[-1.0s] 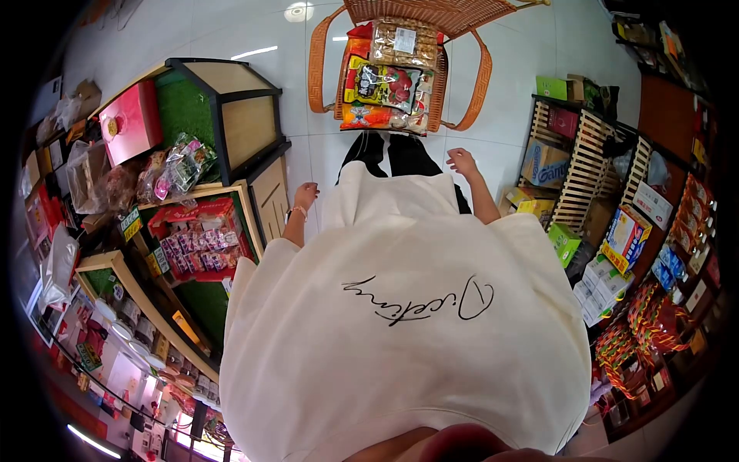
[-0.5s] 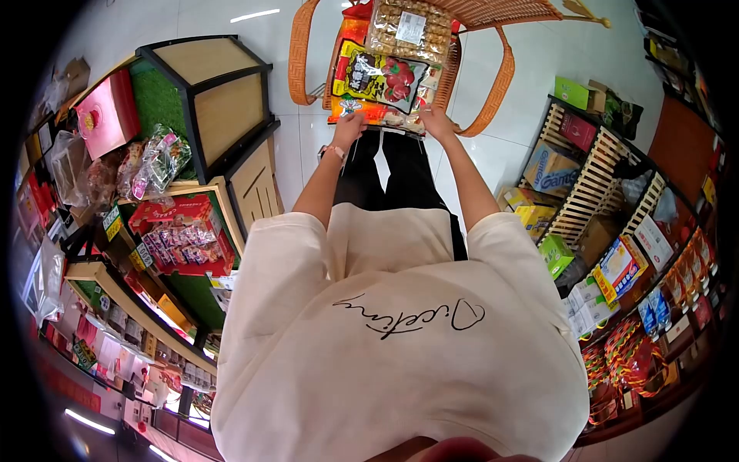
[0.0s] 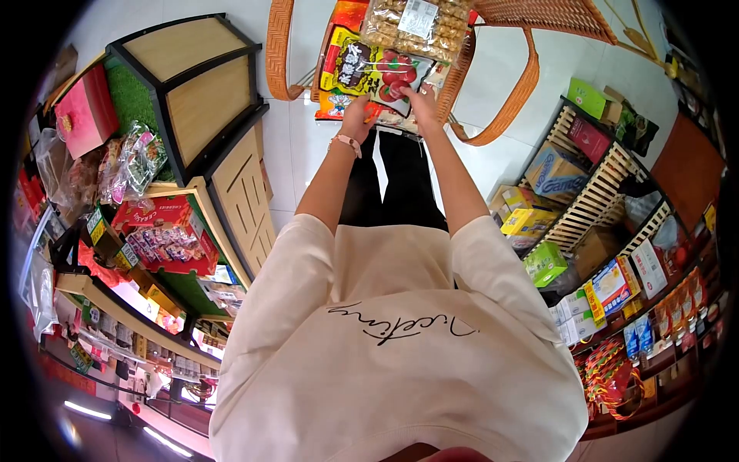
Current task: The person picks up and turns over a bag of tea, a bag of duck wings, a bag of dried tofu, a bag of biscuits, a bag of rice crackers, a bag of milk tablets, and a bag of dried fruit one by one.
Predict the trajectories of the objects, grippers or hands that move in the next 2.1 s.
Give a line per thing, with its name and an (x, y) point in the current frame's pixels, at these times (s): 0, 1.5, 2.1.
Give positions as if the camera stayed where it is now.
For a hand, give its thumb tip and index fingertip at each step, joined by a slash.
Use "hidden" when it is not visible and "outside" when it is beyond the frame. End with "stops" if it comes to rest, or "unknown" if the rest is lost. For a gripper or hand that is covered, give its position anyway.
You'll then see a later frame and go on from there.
yellow snack bag with red fruit picture: (375, 72) (388, 149) (369, 299)
left hand: (367, 94)/(369, 94) (387, 196)/(388, 181) (382, 335)/(376, 320)
right hand: (401, 85)/(416, 84) (420, 163)/(415, 137) (397, 325)/(386, 305)

